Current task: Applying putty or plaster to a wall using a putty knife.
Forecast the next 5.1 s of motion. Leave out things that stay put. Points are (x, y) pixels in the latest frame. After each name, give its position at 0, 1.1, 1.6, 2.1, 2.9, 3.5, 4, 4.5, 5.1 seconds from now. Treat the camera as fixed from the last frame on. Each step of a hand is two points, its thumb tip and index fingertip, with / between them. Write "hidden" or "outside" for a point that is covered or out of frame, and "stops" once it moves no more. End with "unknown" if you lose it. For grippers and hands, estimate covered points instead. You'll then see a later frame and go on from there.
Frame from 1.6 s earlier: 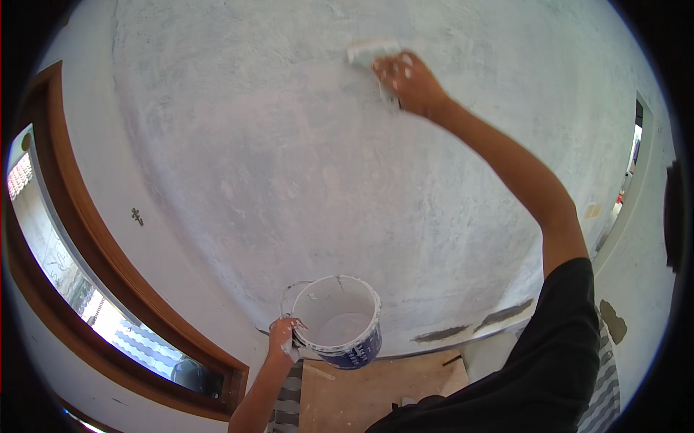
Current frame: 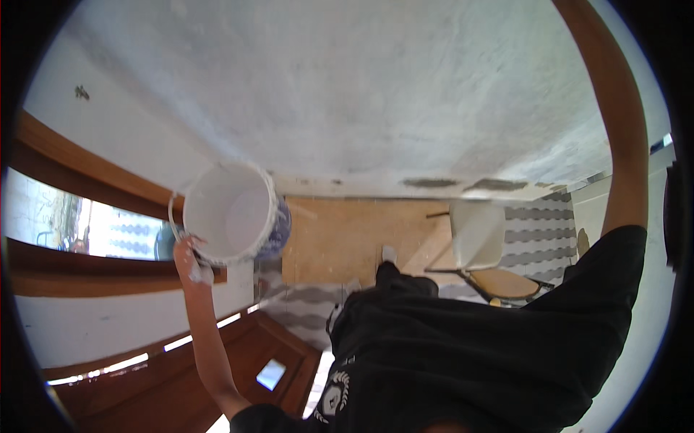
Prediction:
white paint bucket with blue label: (233, 214) (251, 213) (258, 206) (263, 206) (266, 211) (260, 227) (247, 233) (228, 244) (239, 248)
wide grey-green paint brush: hidden outside hidden hidden hidden hidden hidden outside (241, 244)
left hand: (188, 245)/(194, 243) (205, 232)/(212, 234) (208, 224)/(216, 228) (208, 218)/(215, 223) (212, 231)/(221, 238) (218, 247)/(222, 254) (208, 266)/(207, 263) (199, 264)/(195, 270) (218, 261)/(216, 264)

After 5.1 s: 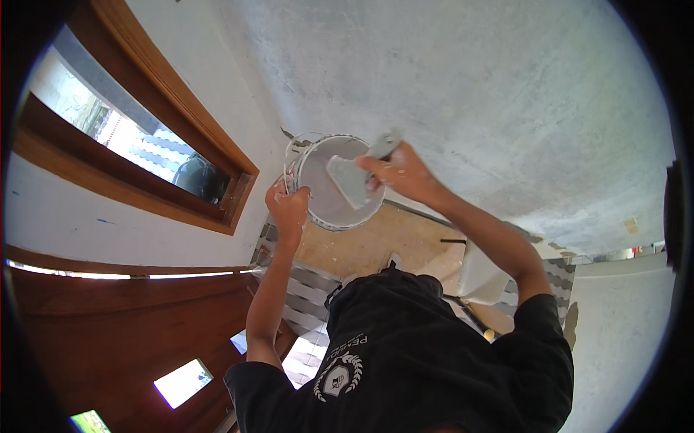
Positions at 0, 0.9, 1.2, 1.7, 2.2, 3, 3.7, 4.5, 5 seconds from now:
white paint bucket with blue label: (334, 184) (306, 213) (312, 207) (308, 192) (291, 169) (252, 182) (235, 209) stops
wide grey-green paint brush: (358, 175) (332, 196) (347, 187) (345, 170) (322, 150) (304, 128) (300, 121) (294, 104) (291, 89)
left hand: (301, 191)/(297, 193) (280, 220)/(272, 225) (281, 217)/(275, 221) (278, 199)/(272, 202) (265, 178)/(258, 182) (231, 192)/(224, 195) (216, 218)/(210, 216) stops
right hand: (362, 163)/(368, 169) (354, 187)/(348, 185) (376, 181)/(363, 178) (370, 168)/(361, 163) (339, 152)/(335, 147) (307, 133)/(307, 131) (296, 124)/(300, 123) (295, 104)/(296, 105) (283, 98)/(287, 95)

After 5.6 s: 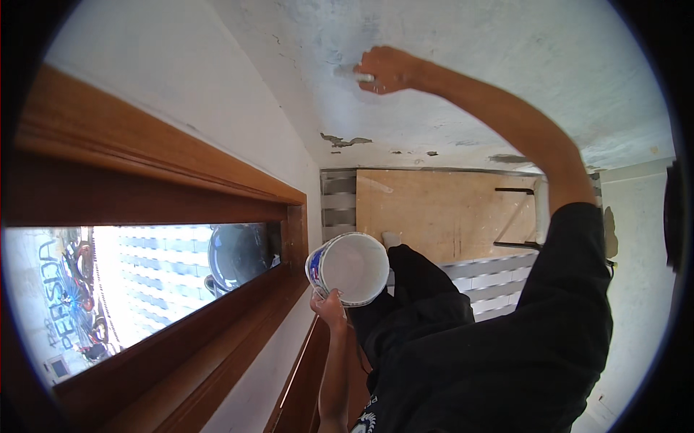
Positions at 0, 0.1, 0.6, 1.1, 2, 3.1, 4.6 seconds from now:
white paint bucket with blue label: (350, 270) (352, 266) (348, 268) (350, 258) (342, 252) (347, 254) (344, 262)
wide grey-green paint brush: (356, 75) (353, 58) (353, 120) (382, 30) (447, 30) (457, 17) (433, 101)
left hand: (335, 291)/(331, 290) (337, 288)/(333, 286) (335, 290)/(330, 285) (332, 280)/(326, 282) (319, 274)/(310, 281) (320, 279)/(310, 289) (312, 290)/(304, 292)
right hand: (364, 84)/(365, 75) (353, 66)/(354, 57) (359, 127)/(361, 123) (400, 65)/(390, 41) (457, 57)/(456, 45) (469, 47)/(468, 33) (439, 116)/(432, 111)

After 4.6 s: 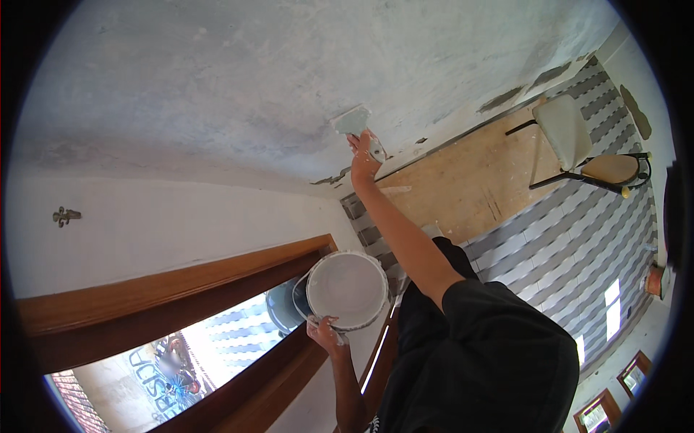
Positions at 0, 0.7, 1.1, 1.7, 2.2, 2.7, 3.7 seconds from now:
white paint bucket with blue label: (347, 290) (350, 270) (388, 254) (352, 238) (344, 229) (324, 235) (320, 246)
wide grey-green paint brush: (355, 126) (408, 243) (381, 239) (373, 235) (365, 202) (205, 126) hidden
left hand: (329, 320)/(323, 323) (334, 296)/(329, 296) (365, 276)/(360, 267) (325, 264)/(324, 265) (310, 257)/(311, 263) (296, 267)/(296, 269) (300, 276)/(301, 281)
right hand: (365, 135)/(361, 132) (445, 221)/(427, 227) (374, 245)/(379, 245) (402, 223)/(394, 229) (396, 183)/(392, 188) (235, 76)/(239, 88) unknown

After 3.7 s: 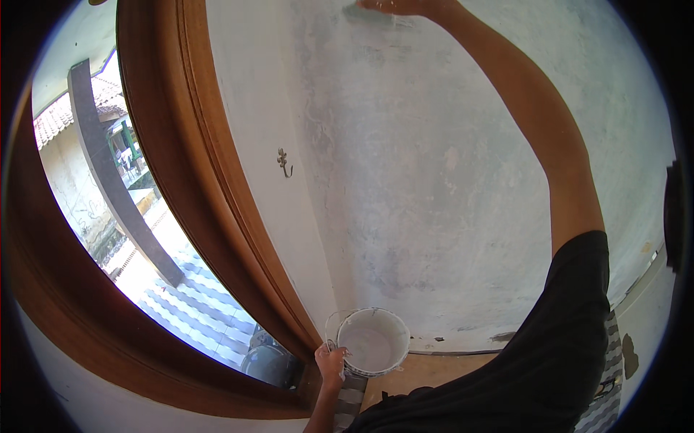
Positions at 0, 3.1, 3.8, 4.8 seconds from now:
white paint bucket with blue label: (373, 342) (357, 329) (346, 353) (348, 372)
wide grey-green paint brush: (369, 11) hidden (407, 125) (375, 367)
left hand: (343, 351)/(339, 354) (325, 341)/(325, 345) (314, 361)/(309, 363) (319, 373)/(311, 375)
right hand: (364, 5)/outside (414, 56)/(423, 54) (418, 64)/(434, 78) (391, 347)/(403, 353)

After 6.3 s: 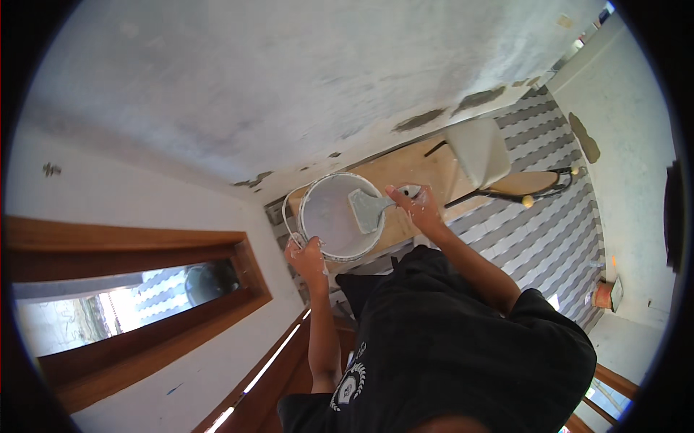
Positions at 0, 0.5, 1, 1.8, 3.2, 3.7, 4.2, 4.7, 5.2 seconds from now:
white paint bucket with blue label: (339, 218) (468, 192) (479, 207) (477, 226) (447, 217) (460, 212) (461, 216) (459, 219) (467, 216)
wide grey-green paint brush: (373, 207) (494, 174) (483, 199) (479, 213) (440, 209) (451, 203) (453, 206) (450, 210) (455, 207)
metal-framed chair with cream seat: (490, 168) (490, 168) (490, 168) (489, 167) (491, 168) (484, 168) (477, 172) (481, 169) (475, 172)
left hand: (314, 240)/(308, 244) (442, 200)/(436, 204) (457, 214)/(454, 215) (469, 247)/(461, 246) (433, 239)/(430, 243) (447, 240)/(444, 243) (448, 243)/(445, 246) (448, 248)/(446, 255) (455, 242)/(450, 247)
right hand: (392, 193)/(392, 199) (499, 172)/(497, 168) (490, 184)/(492, 176) (549, 180)/(545, 178) (555, 186)/(548, 182) (548, 187)/(541, 183) (538, 192)/(531, 189) (544, 186)/(537, 182) (539, 193)/(531, 190)

